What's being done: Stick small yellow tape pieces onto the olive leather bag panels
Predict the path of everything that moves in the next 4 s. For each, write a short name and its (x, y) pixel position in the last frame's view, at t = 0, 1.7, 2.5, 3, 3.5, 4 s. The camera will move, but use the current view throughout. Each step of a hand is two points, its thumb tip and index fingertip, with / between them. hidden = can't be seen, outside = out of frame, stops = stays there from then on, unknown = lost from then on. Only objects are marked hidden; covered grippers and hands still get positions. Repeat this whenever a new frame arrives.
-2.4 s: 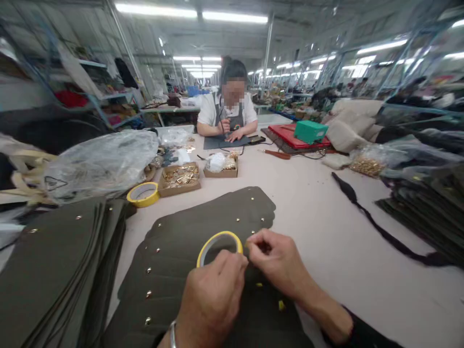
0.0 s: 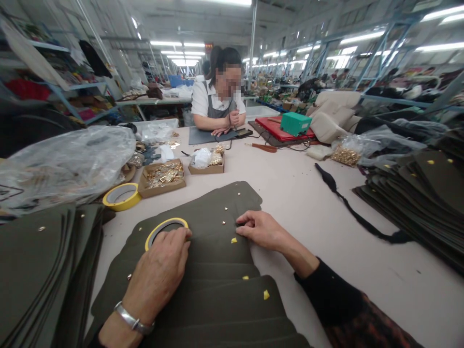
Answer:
yellow tape roll: (167, 239) hidden (198, 227) (194, 235) stops
olive leather bag panel: (181, 255) hidden (180, 285) stops
right hand: (239, 233)/(237, 226) (238, 207)/(235, 214) (228, 232)/(220, 237) (228, 231)/(227, 237) (238, 239)/(238, 242) (239, 239)/(237, 246)

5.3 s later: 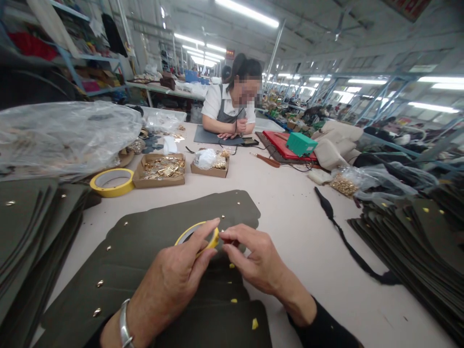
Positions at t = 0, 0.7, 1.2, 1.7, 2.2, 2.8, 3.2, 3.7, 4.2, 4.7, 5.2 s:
yellow tape roll: (196, 241) (190, 245) (188, 235) (176, 235) (167, 227) (167, 228) (192, 236) (191, 236) (180, 233) stops
small yellow tape piece: hidden hidden (232, 227) (223, 233) (224, 232) (232, 246) stops
olive leather bag panel: (167, 249) (167, 249) (167, 249) (167, 249) (167, 249) (169, 267) stops
left hand: (213, 251)/(219, 222) (210, 251)/(211, 260) (204, 244)/(207, 247) (195, 243)/(198, 246) (187, 234)/(191, 235) (186, 234)/(192, 237) (207, 245)/(215, 224) (208, 244)/(214, 243) (199, 240)/(202, 242) (196, 243)/(200, 246) (199, 243)/(201, 246)
right hand: (230, 247)/(220, 241) (225, 249)/(221, 253) (227, 225)/(228, 228) (226, 232)/(222, 238) (228, 233)/(225, 236) (235, 247)/(230, 252) (226, 239)/(216, 236) (223, 244)/(215, 249) (230, 219)/(229, 223) (229, 219)/(225, 223) (231, 218)/(228, 220)

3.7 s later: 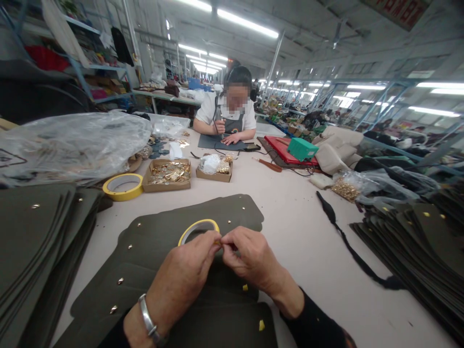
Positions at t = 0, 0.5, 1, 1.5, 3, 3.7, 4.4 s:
yellow tape roll: (199, 237) (188, 234) (186, 234) (187, 234) (200, 242) (198, 233) (202, 261)
small yellow tape piece: hidden hidden hidden hidden hidden (241, 228) (239, 250)
olive leather bag panel: (179, 268) (179, 268) (179, 268) (179, 268) (179, 268) (179, 268) (182, 278)
left hand: (215, 245)/(220, 244) (206, 241)/(209, 244) (202, 245)/(206, 247) (205, 245)/(207, 247) (220, 250)/(221, 256) (217, 242)/(218, 239) (212, 290)/(220, 300)
right hand: (229, 244)/(222, 250) (234, 222)/(234, 226) (233, 222)/(229, 226) (235, 220)/(232, 222) (231, 246)/(227, 249) (244, 225)/(242, 230) (242, 247)/(240, 253)

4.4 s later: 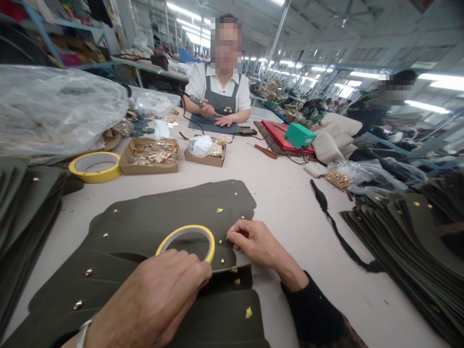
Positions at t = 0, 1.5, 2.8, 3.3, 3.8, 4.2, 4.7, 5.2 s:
yellow tape roll: (185, 251) (176, 268) (165, 319) (165, 317) (170, 307) (174, 302) stops
small yellow tape piece: (228, 238) (217, 242) (223, 272) (222, 255) (221, 240) (220, 243) (216, 242) (216, 242)
olive leather bag panel: (163, 268) (174, 287) outside outside outside outside outside outside
olive leather bag panel: (163, 246) (163, 246) (163, 246) (143, 288) stops
left hand: (195, 282)/(203, 292) (206, 326)/(195, 311) outside outside outside outside outside outside
right hand: (232, 235)/(229, 241) (227, 242)/(226, 248) (228, 265)/(227, 275) (232, 281)/(223, 267) (229, 242)/(226, 243) (228, 240)/(226, 247) (222, 242)/(222, 247) (226, 235)/(223, 234)

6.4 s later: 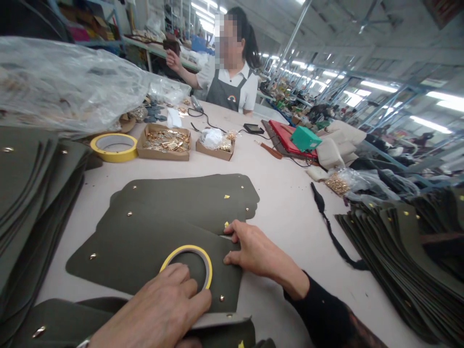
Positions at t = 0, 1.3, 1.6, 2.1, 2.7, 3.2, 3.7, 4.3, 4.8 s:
yellow tape roll: (186, 272) (203, 228) (201, 232) (206, 226) (195, 225) (195, 224) (194, 225) (198, 221) (199, 221)
small yellow tape piece: (227, 225) (226, 271) stops
small yellow tape piece: hidden hidden hidden (243, 229) (235, 238) (233, 238) (233, 239) hidden hidden
olive leather bag panel: (178, 217) (162, 281) stops
left hand: (185, 333)/(201, 321) (221, 243)/(228, 227) (219, 238)/(221, 240) (222, 246)/(227, 245) (203, 247)/(212, 252) (203, 246)/(212, 252) (201, 247)/(211, 251) (212, 236)/(217, 209) (213, 237)/(219, 220)
right hand: (227, 258)/(226, 233) (239, 238)/(230, 244) (239, 235)/(232, 239) (242, 227)/(243, 231) (239, 237)/(237, 243) (239, 234)/(238, 225) (238, 239)/(234, 244) (232, 231)/(225, 223) (224, 236)/(216, 239)

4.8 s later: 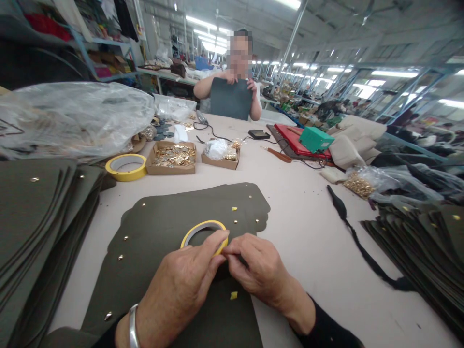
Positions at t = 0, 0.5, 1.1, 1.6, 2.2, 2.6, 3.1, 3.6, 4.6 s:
yellow tape roll: (204, 240) (200, 241) (195, 244) (189, 261) (185, 268) (192, 274) (192, 271) (196, 276) (205, 246)
small yellow tape piece: (234, 209) (234, 209) (234, 209) (234, 209) (234, 209) (233, 212) (232, 237) (232, 237) hidden
small yellow tape piece: hidden (228, 246) (233, 222) (234, 222) (233, 225) (233, 227) hidden hidden hidden
olive leather bag panel: (181, 217) (181, 217) (181, 217) (181, 217) (181, 217) (179, 223) (178, 245) (175, 263) (172, 307)
left hand: (219, 257)/(226, 237) (217, 258)/(223, 264) (202, 265)/(217, 268) (211, 280)/(219, 283) (202, 307)/(217, 291) (198, 311)/(223, 299) (196, 312)/(222, 299) (206, 305)/(223, 306) (218, 261)/(228, 233)
right hand: (232, 255)/(223, 260) (235, 242)/(233, 248) (238, 221)/(234, 226) (241, 219)/(237, 220) (236, 225)/(234, 227) (228, 219)/(224, 203) (227, 229)/(227, 201) (232, 236)/(220, 240) (237, 255)/(228, 258)

